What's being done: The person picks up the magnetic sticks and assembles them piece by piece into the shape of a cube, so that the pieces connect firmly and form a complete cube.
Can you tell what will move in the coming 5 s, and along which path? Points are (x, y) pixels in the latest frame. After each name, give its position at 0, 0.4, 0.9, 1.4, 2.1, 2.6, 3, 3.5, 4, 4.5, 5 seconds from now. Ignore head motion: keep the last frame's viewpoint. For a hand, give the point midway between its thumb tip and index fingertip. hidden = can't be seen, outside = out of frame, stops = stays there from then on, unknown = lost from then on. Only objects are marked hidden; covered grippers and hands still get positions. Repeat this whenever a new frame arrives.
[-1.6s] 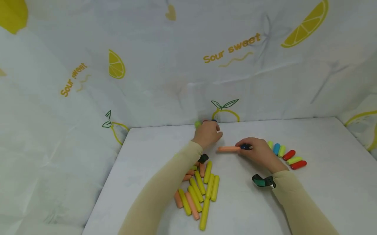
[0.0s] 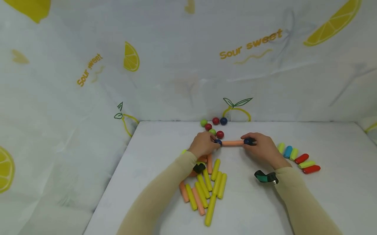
orange magnetic stick: (210, 164) (212, 164) (214, 155) (246, 162) (252, 159) stops
orange magnetic stick: (194, 155) (194, 155) (194, 155) (194, 155) (194, 155) (199, 155) (226, 156) (221, 157) stops
left hand: (222, 144) (215, 162) (219, 161) (248, 162) (233, 153) (203, 155) (230, 154) (225, 158) (224, 158) (214, 133) (216, 134)
right hand: (247, 143) (249, 142) (251, 143) (252, 143) (250, 144) (253, 144) (253, 143) (254, 143) stops

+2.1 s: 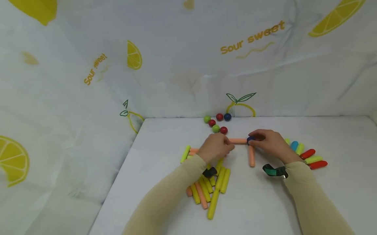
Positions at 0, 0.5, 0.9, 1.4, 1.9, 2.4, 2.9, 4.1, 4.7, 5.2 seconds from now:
orange magnetic stick: (194, 150) (201, 152) (228, 152) (223, 153) stops
green magnetic ball: (216, 129) (216, 129) (216, 129) (216, 129) (216, 129) (216, 129) (216, 131) (256, 165) stops
left hand: (236, 149) (206, 151) (233, 150) (228, 154) (227, 154) (217, 130) (219, 131) (260, 170) unknown
right hand: (254, 140) (256, 140) (257, 139) (258, 139) (258, 139) (259, 138) (260, 138) (265, 142) stops

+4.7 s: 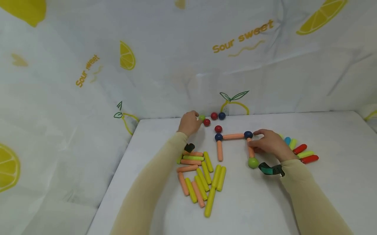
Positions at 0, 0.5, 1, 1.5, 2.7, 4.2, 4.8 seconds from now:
orange magnetic stick: (191, 162) (191, 162) (191, 162) (191, 162) (190, 161) (237, 162) (237, 161)
green magnetic ball: (201, 119) (200, 120) (227, 158) (220, 161) stops
right hand: (258, 140) (257, 139) (241, 140) (225, 155) (254, 157) (256, 164) (254, 162)

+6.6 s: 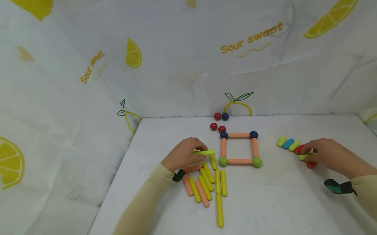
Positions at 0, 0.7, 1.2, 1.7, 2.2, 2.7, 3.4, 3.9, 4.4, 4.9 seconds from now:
long lime magnetic stick: (204, 153) (212, 155) (215, 156) (232, 143) (233, 142) (231, 142) (232, 141) (228, 137) (244, 147) (241, 146)
short lime magnetic stick: (305, 157) (236, 156) (234, 159) (242, 157) (249, 155) (247, 155) (248, 154) (249, 153) stops
short red magnetic stick: (312, 164) (325, 172) stops
left hand: (210, 156) (219, 157) (222, 159) (224, 140) (228, 149) (228, 147) (228, 147) (251, 157) (260, 155) (251, 148)
right hand: (312, 160) (236, 160) (233, 161) (243, 152) (244, 150) (241, 150) (242, 147) (248, 144) (261, 158) (261, 158)

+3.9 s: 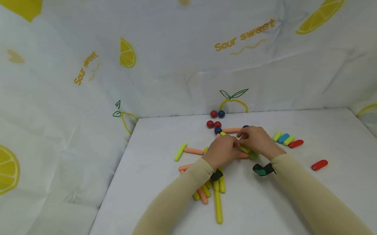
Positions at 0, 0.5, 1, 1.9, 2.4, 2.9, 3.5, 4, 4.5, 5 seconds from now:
orange magnetic stick: (194, 151) (194, 151) (194, 151) (194, 151) (194, 151) (201, 140) (251, 124) (252, 126) (249, 125) (248, 124)
orange magnetic stick: (190, 166) (190, 166) (190, 166) (190, 166) (190, 166) (191, 155) (218, 125) stops
long lime magnetic stick: (224, 134) (239, 143) (236, 143) (230, 143) stops
left hand: (247, 154) (256, 151) (247, 144) (216, 146) (191, 161) (199, 156) (224, 125) (226, 129) (224, 129) (202, 153)
right hand: (244, 141) (257, 154) (257, 154) (255, 152) (205, 147) (208, 143) (254, 127) (255, 128) (251, 129) unknown

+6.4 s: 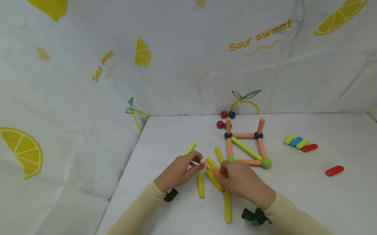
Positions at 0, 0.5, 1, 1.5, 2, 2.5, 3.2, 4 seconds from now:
orange magnetic stick: (201, 163) (230, 148) (231, 151) stops
orange magnetic stick: (217, 173) (263, 150) (267, 154) (267, 154) (267, 155) (267, 155) (267, 155) (264, 154)
bunch of yellow magnetic sticks: (217, 182) (217, 182) (217, 182) (217, 182) (217, 182) (227, 185) (219, 177) (207, 173)
left hand: (209, 167) (235, 151) (237, 152) (238, 159) (235, 161) (237, 179) (234, 184) (215, 188)
right hand: (224, 179) (264, 152) (269, 156) (272, 160) (271, 162) (272, 164) (272, 163) (269, 163)

